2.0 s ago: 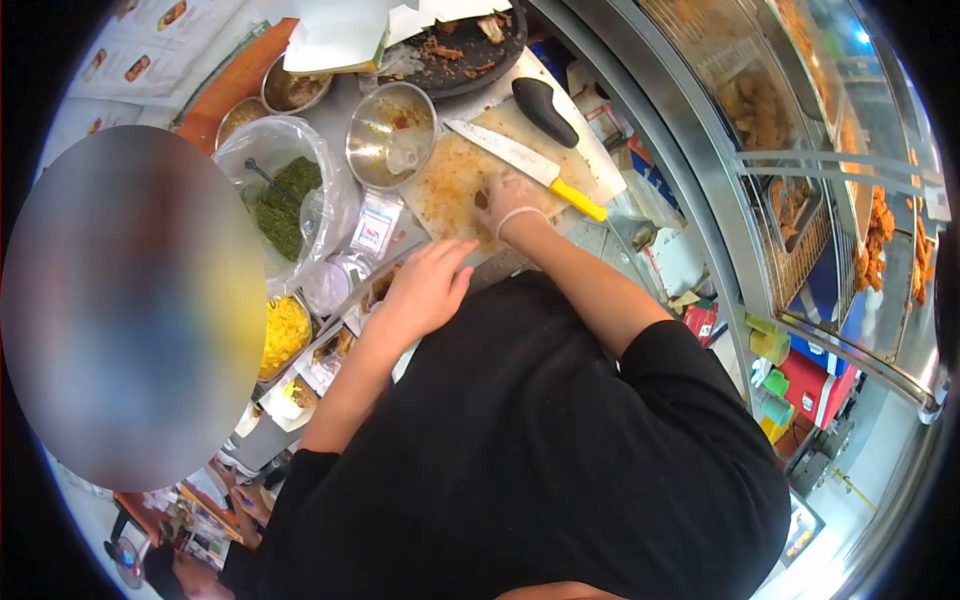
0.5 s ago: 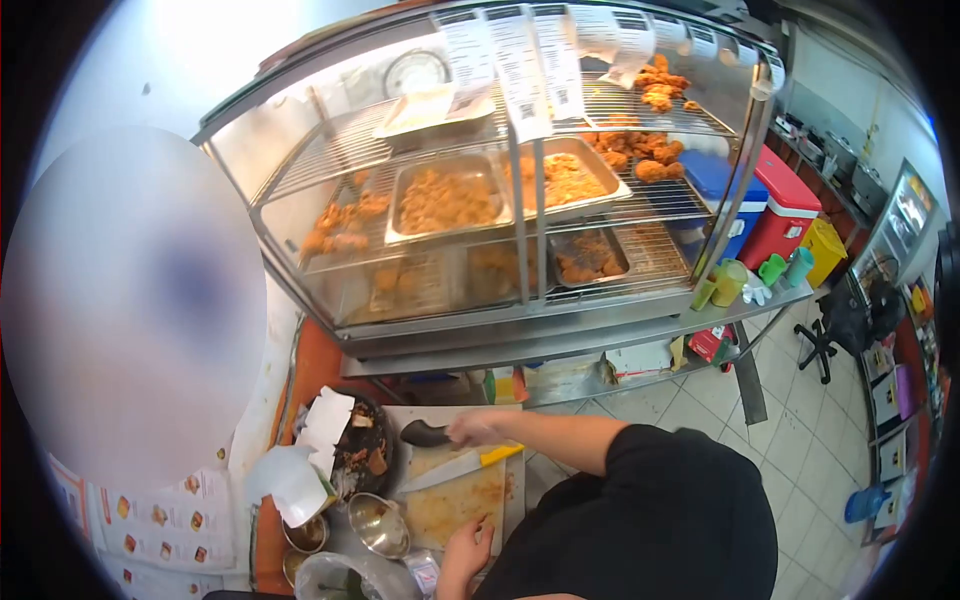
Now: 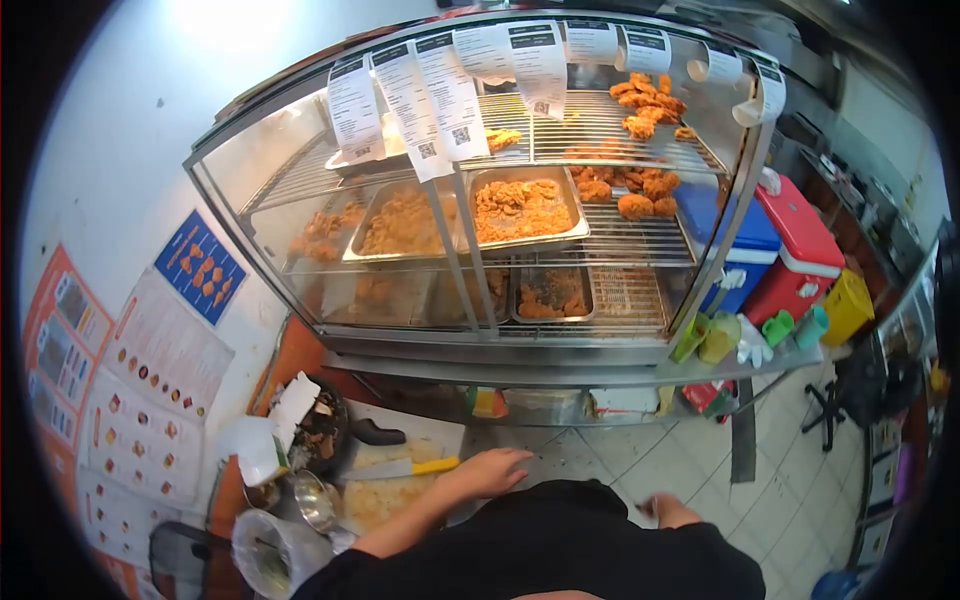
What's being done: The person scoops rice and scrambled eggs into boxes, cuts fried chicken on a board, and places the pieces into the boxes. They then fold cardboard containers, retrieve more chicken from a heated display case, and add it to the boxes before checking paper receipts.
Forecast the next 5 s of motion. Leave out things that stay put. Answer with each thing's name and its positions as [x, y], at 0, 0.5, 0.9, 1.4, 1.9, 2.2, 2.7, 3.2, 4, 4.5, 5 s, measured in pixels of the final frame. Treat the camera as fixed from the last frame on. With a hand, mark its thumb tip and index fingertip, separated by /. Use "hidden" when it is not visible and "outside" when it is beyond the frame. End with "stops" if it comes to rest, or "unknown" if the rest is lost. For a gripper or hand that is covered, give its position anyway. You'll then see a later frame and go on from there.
small brown chicken morsel: [646, 508] [686, 426] [796, 354] [743, 354] hidden hidden hidden hidden hidden hidden hidden
left hand: [524, 469]/[527, 451] [524, 476]/[520, 475] [515, 537]/[507, 533] [494, 505]/[489, 504] [485, 487]/[481, 489] [500, 470]/[497, 470] [662, 255]/[673, 251] [634, 242]/[645, 227] [319, 55]/[326, 45] outside outside
right hand: [632, 501]/[648, 508] [689, 433]/[686, 426] [795, 334]/[798, 314] [787, 366]/[790, 348] [652, 308]/[647, 287] [614, 348]/[609, 346] [691, 373]/[684, 367] [727, 403]/[719, 396] [645, 418]/[641, 407] [593, 442]/[595, 428] [587, 442]/[592, 429]

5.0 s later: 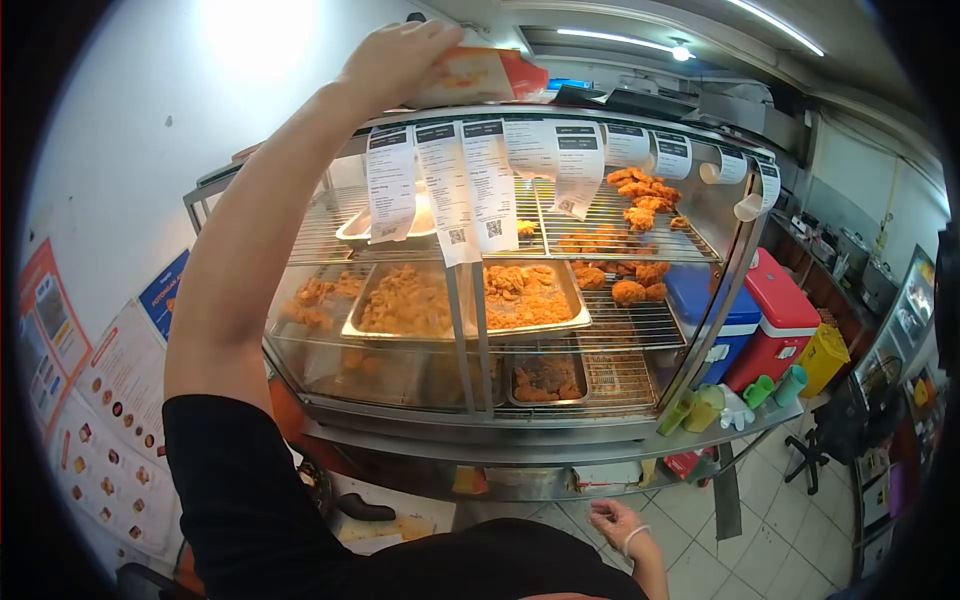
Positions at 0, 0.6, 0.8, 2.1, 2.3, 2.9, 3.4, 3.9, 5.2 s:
yellow, green and orange folding meal box: [480, 75] [412, 32] [377, 22] outside [478, 573] hidden hidden hidden hidden
left hand: [447, 60]/[451, 33] outside outside [359, 250]/[297, 146] outside/[479, 596] unknown
right hand: [590, 515]/[593, 503] [588, 516]/[590, 503] [589, 516]/[591, 505] [667, 517]/[661, 504] [684, 551]/[692, 567] unknown

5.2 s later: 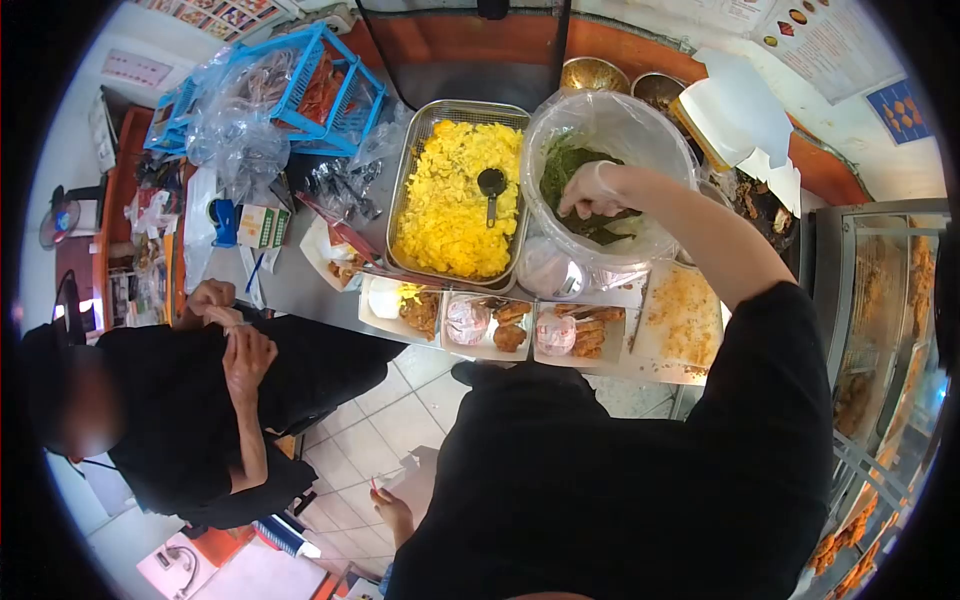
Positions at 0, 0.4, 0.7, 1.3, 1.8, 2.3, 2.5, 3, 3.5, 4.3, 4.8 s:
yellow, green and orange folding meal box: [413, 483] [404, 469] [384, 465] [347, 486] [352, 491] [363, 499] [357, 492] [342, 469] [368, 501] [344, 460] [338, 443]
dark spoon for greens: [588, 214] [608, 158] [559, 240] [410, 320] [347, 295] [320, 270] [361, 238] [380, 233] [332, 276] [447, 273] hidden
left hand: [379, 486]/[369, 486] [368, 467]/[356, 467] [351, 456]/[338, 451] [315, 479]/[317, 480] [330, 491]/[332, 491] [348, 501]/[353, 503] [358, 499]/[360, 501] [309, 464]/[312, 463] [355, 501]/[358, 501] [308, 451]/[313, 449] [336, 444]/[330, 432]
right hand: [568, 209]/[573, 213] [612, 178]/[606, 188] [543, 285]/[539, 286] [417, 339]/[430, 332] [350, 310]/[361, 324] [324, 276]/[327, 286] [341, 269]/[342, 269] [345, 286]/[351, 276] [343, 288]/[354, 281] [426, 330]/[436, 318] [484, 308]/[510, 276]

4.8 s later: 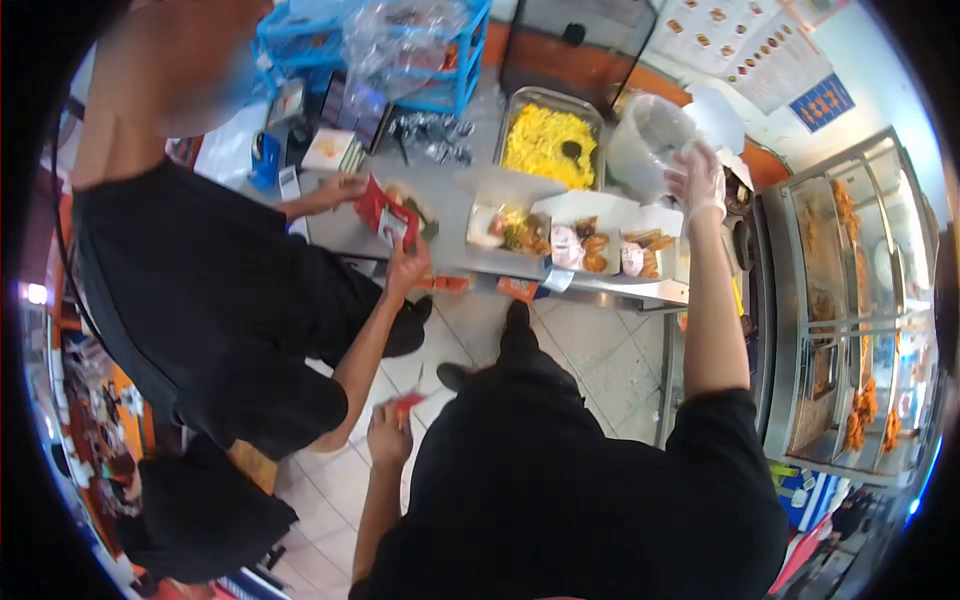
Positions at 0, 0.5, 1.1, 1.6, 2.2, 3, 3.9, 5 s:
yellow, green and orange folding meal box: [408, 408] [549, 294] [752, 305] [811, 329] [822, 398] [717, 535] [767, 517] [795, 464]
left hand: [407, 410]/[396, 395] [485, 346]/[464, 289] [751, 339]/[728, 323] [796, 330]/[801, 309] [802, 413]/[827, 408] [743, 515]/[730, 515] [772, 513]/[767, 510] [780, 476]/[774, 477]
right hand: [678, 150]/[674, 147] [539, 344]/[544, 318] [748, 309]/[731, 300] [826, 340]/[811, 323] [814, 420]/[804, 414] [716, 532]/[709, 525] [787, 532]/[790, 529] [791, 484]/[798, 476]

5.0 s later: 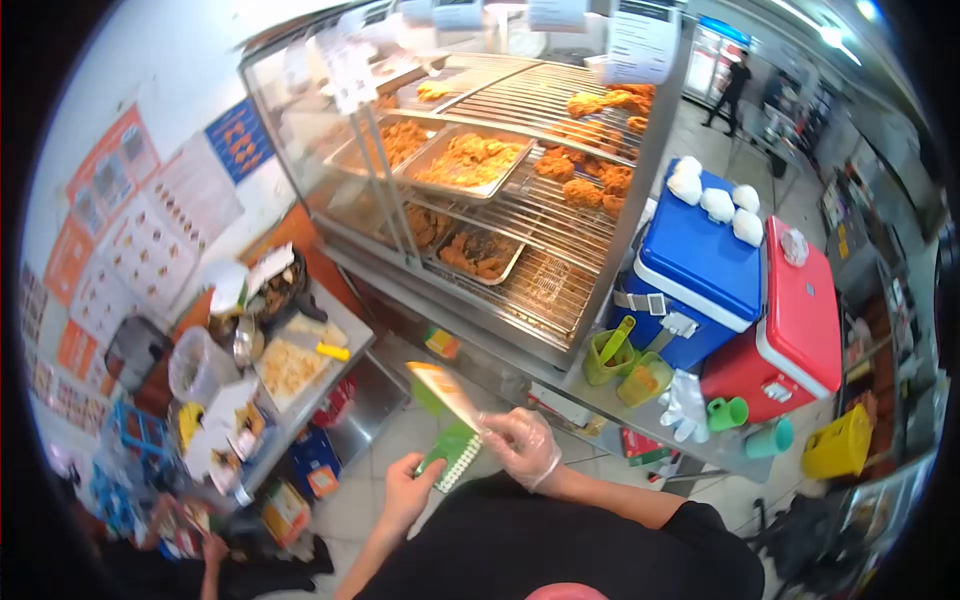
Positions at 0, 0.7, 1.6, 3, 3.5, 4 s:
yellow, green and orange folding meal box: [447, 424] [490, 415] [503, 408] [304, 383] [311, 344] [280, 329]
white wrapped rice ball: [747, 226] [747, 226] [654, 403] [294, 379] [299, 342] [277, 346]
left hand: [444, 461]/[444, 468] [439, 405]/[448, 393] [468, 433]/[464, 426] [276, 380]/[286, 382] [283, 339]/[288, 349] [271, 342]/[279, 344]
right hand: [481, 445]/[479, 423] [601, 411]/[587, 360] [658, 419]/[629, 390] [362, 122]/[365, 120] [363, 118]/[365, 118] [397, 121]/[402, 113]

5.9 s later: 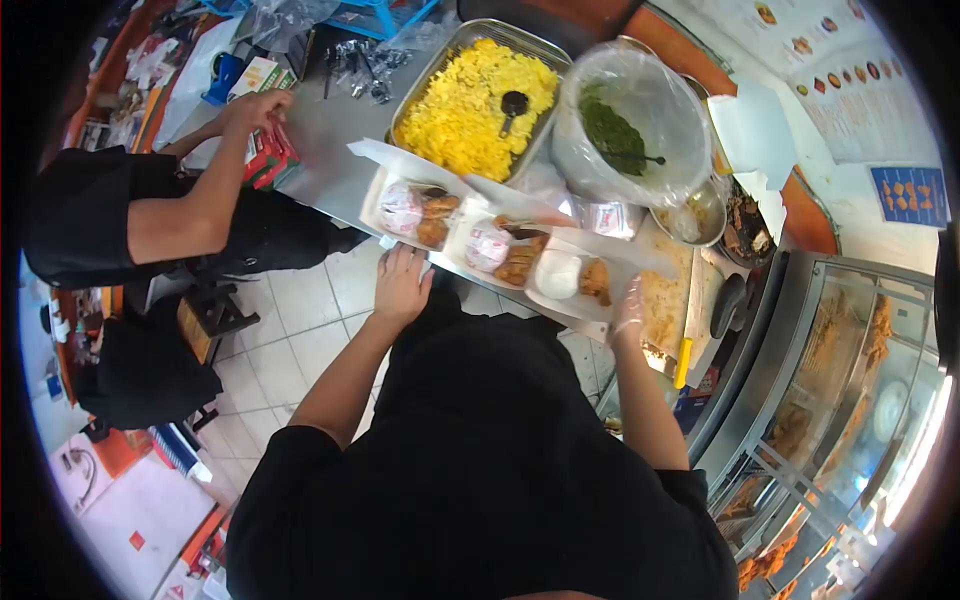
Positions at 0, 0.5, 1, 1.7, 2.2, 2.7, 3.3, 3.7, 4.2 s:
yellow, green and orange folding meal box: [582, 277] [478, 239] [476, 240] [476, 240] [476, 240] [476, 240] [476, 240] [477, 238] [485, 225]
white wrapped rice ball: [558, 274] [450, 234] [449, 243] [449, 243] [449, 243] [449, 243] [449, 243] [453, 239] [459, 234]
fried chicken piece: [595, 280] [492, 243] stops
open meal box with rice and sauced chicken: [415, 211] [325, 155] stops
open meal box with rice and chicken strips: [502, 250] [389, 196] stops
curled paper receipt: hidden hidden hidden outside outside [732, 550] [544, 460] [541, 326] [483, 300]
left hand: [430, 268]/[421, 243] [347, 207]/[341, 192] [448, 323]/[458, 318] [657, 480]/[659, 477] [710, 493]/[710, 493] [690, 520]/[693, 512] [566, 461]/[573, 440] [464, 263]/[469, 243] [450, 255]/[448, 248]
right hand: [619, 299]/[624, 272] [526, 264]/[535, 245] [570, 323]/[570, 314] outside outside [720, 563]/[723, 564] [528, 499]/[521, 484] [532, 339]/[527, 341] [482, 320]/[480, 325]

